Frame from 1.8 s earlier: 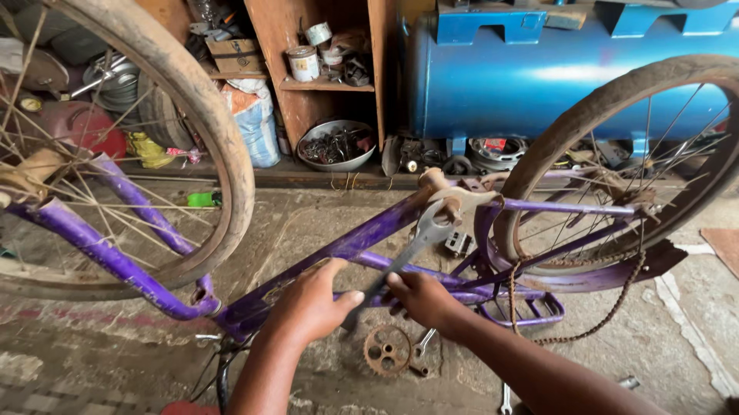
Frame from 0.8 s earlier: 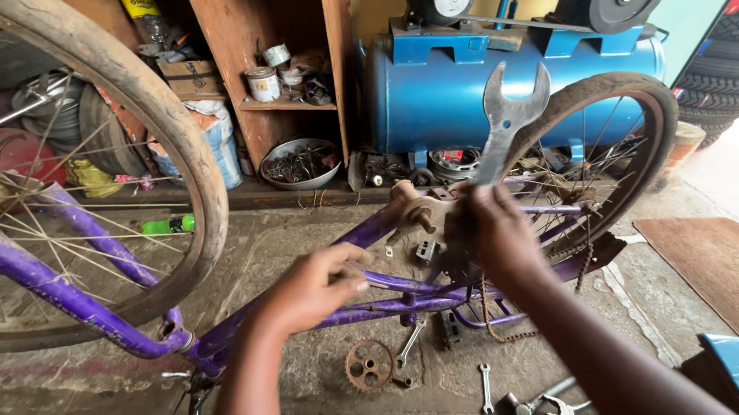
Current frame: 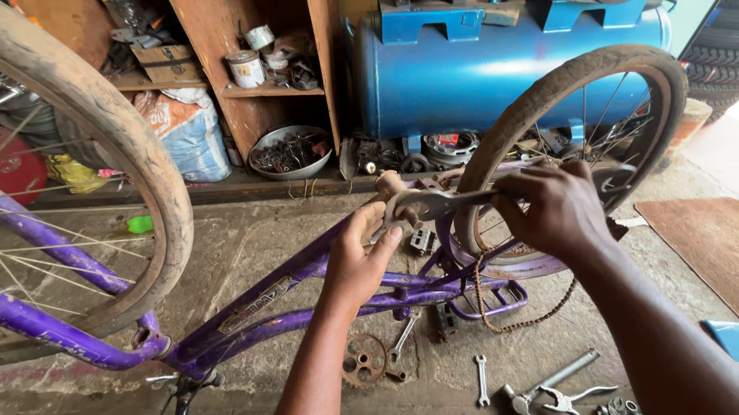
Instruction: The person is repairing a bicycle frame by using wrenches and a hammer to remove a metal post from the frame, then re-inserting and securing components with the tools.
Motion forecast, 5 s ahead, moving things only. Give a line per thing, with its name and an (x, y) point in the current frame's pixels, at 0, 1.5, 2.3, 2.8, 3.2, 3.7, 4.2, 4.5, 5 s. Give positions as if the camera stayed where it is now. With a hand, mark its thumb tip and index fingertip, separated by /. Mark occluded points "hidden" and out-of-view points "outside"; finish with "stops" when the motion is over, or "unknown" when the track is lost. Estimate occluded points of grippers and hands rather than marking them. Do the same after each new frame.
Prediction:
large flat double-ended wrench: (502, 194) (385, 138) (424, 272) (326, 252) (361, 143) (492, 163) (494, 211) (454, 264) (351, 275)
left hand: (398, 229)/(382, 204) (274, 177)/(265, 168) (359, 305)/(349, 285) (265, 302)/(260, 291) (310, 197)/(302, 165) (365, 249)/(361, 232) (389, 288)/(376, 260) (390, 310)/(376, 278) (308, 335)/(305, 332)
right hand: (497, 202)/(498, 198) (396, 201)/(368, 157) (419, 258)/(423, 276) (346, 293)/(345, 277) (376, 205)/(347, 163) (498, 165)/(500, 142) (494, 215)/(506, 212) (447, 266)/(456, 271) (352, 292)/(345, 292)

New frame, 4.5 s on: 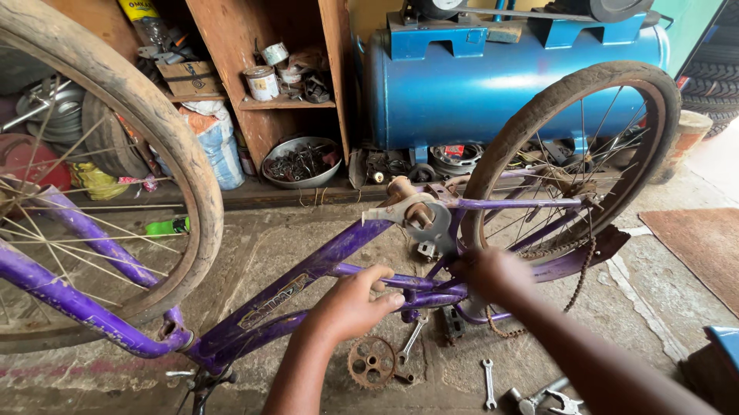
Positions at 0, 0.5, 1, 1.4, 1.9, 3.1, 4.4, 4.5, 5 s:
large flat double-ended wrench: (460, 263) (363, 271) (328, 230) (367, 195) (486, 132) (461, 250) (321, 247) (325, 227) (468, 135)
left hand: (401, 302)/(387, 273) (324, 325)/(321, 324) (275, 242)/(251, 225) (309, 219)/(291, 195) (319, 224)/(318, 218) (462, 246)/(448, 253) (256, 283)/(285, 244) (227, 278)/(268, 217) (304, 229)/(306, 220)
right hand: (453, 265)/(461, 270) (364, 286)/(358, 288) (358, 250)/(354, 214) (368, 213)/(387, 197) (474, 127)/(516, 104) (496, 242)/(513, 249) (335, 254)/(334, 228) (337, 233)/(339, 212) (444, 152)/(470, 120)

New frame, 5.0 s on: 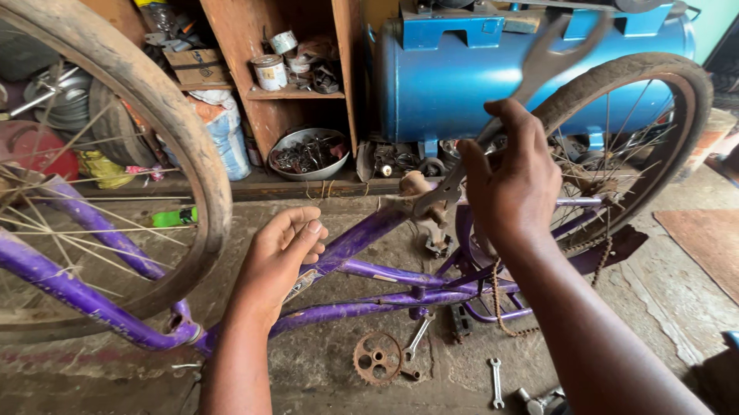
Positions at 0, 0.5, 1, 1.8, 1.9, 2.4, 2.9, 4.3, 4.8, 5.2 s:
large flat double-ended wrench: (494, 129) (511, 197) (474, 269) (333, 243) (332, 224) (491, 126) (506, 225) (328, 195) (412, 183) (342, 170)
left hand: (317, 226)/(318, 216) (368, 238)/(365, 228) (387, 288)/(377, 273) (269, 270)/(256, 261) (259, 232)/(250, 230) (399, 237)/(396, 226) (424, 269)/(414, 259) (248, 208)/(242, 202) (393, 233)/(402, 223) (365, 211)/(354, 208)
right hand: (467, 146)/(497, 113) (521, 198)/(534, 187) (470, 277)/(480, 293) (345, 280)/(335, 255) (350, 253)/(330, 233) (467, 166)/(464, 114) (508, 229)/(514, 230) (439, 193)/(454, 170) (421, 228)/(450, 207) (418, 227)/(444, 210)

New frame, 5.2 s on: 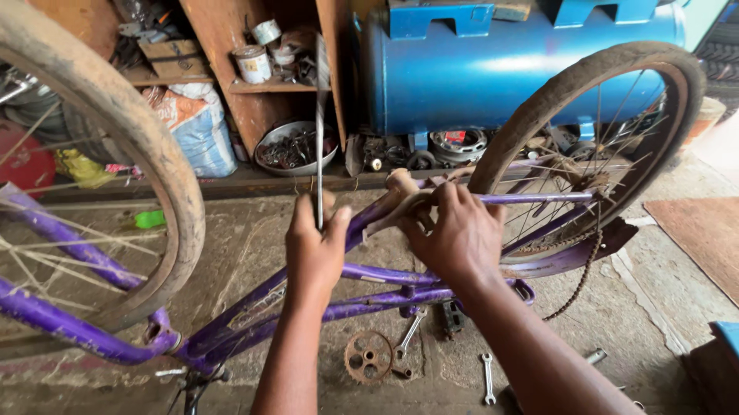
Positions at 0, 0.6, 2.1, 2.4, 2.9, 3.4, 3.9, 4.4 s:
large flat double-ended wrench: (320, 167) (370, 204) (371, 204) (372, 204) (371, 204) (370, 203) (370, 202) (396, 194)
left hand: (345, 211)/(334, 207) (364, 227)/(350, 215) (363, 229)/(351, 218) (366, 229)/(353, 221) (365, 228)/(350, 219) (365, 227)/(353, 220) (364, 227)/(351, 219) (401, 211)/(395, 206)
right hand: (402, 226)/(429, 207) (406, 218)/(428, 206) (402, 220)/(428, 200) (428, 197)/(413, 223) (404, 219)/(438, 213) (399, 214)/(432, 220) (416, 196)/(407, 221) (448, 199)/(417, 217)

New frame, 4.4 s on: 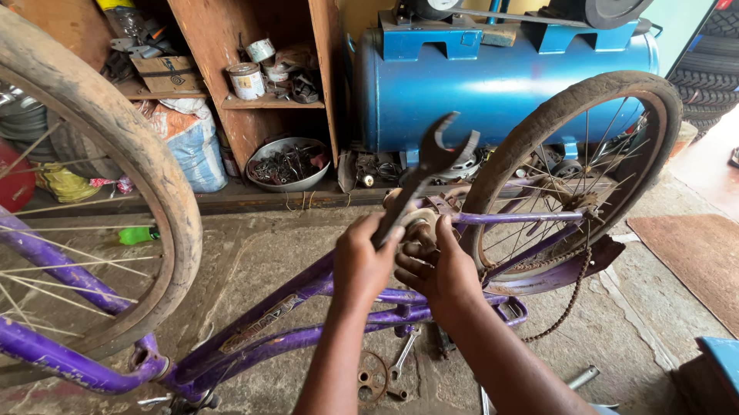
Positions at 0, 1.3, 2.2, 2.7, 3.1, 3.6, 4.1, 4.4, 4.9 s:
large flat double-ended wrench: (395, 213) (402, 219) (359, 245) (350, 353) (425, 405) hidden hidden hidden hidden
metal crank spindle with bearing cup: (420, 233) (423, 246) (438, 254) (505, 225) (481, 211) (475, 201) (415, 211) (418, 216) (424, 246)
curved metal bracket plate: (418, 217) (426, 233) (462, 291) (544, 269) (528, 241) (532, 225) (466, 236) (466, 240) (424, 190)
left hand: (401, 231)/(394, 226) (403, 240)/(400, 232) (376, 245)/(371, 265) (366, 367)/(355, 351) (398, 409)/(398, 405) (417, 278)/(426, 294) (441, 260)/(412, 230) (427, 247)/(413, 238) (380, 219)/(371, 198)
right hand: (447, 219)/(416, 237) (431, 239)/(418, 256) (465, 274)/(449, 291) (538, 254)/(513, 263) (507, 245)/(482, 253) (496, 235)/(471, 249) (439, 249)/(421, 255) (444, 252)/(421, 253) (451, 271)/(430, 277)

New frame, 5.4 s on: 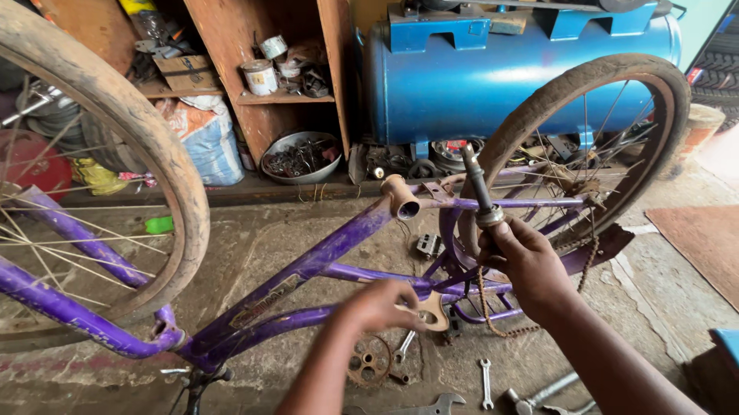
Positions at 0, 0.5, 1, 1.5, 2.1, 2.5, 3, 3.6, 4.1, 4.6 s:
metal crank spindle with bearing cup: (483, 194) (434, 179) (133, 267) outside (5, 373) (257, 254) (364, 244) (278, 254) (425, 293) (412, 261)
curved metal bracket plate: (428, 314) (421, 268) (104, 395) outside outside hidden hidden hidden hidden hidden
left hand: (422, 324)/(415, 312) (412, 264)/(406, 261) outside/(116, 398) outside outside (241, 263)/(267, 241) (359, 251)/(375, 237) (276, 254)/(295, 245) (407, 273)/(426, 278) (393, 240)/(411, 245)
right hand: (498, 224)/(481, 231) (453, 214)/(435, 216) (169, 303)/(155, 312) outside (70, 393)/(59, 407) (304, 283)/(276, 277) (393, 275)/(378, 249) (339, 335)/(329, 286) (448, 255)/(430, 210) (425, 237)/(428, 228)

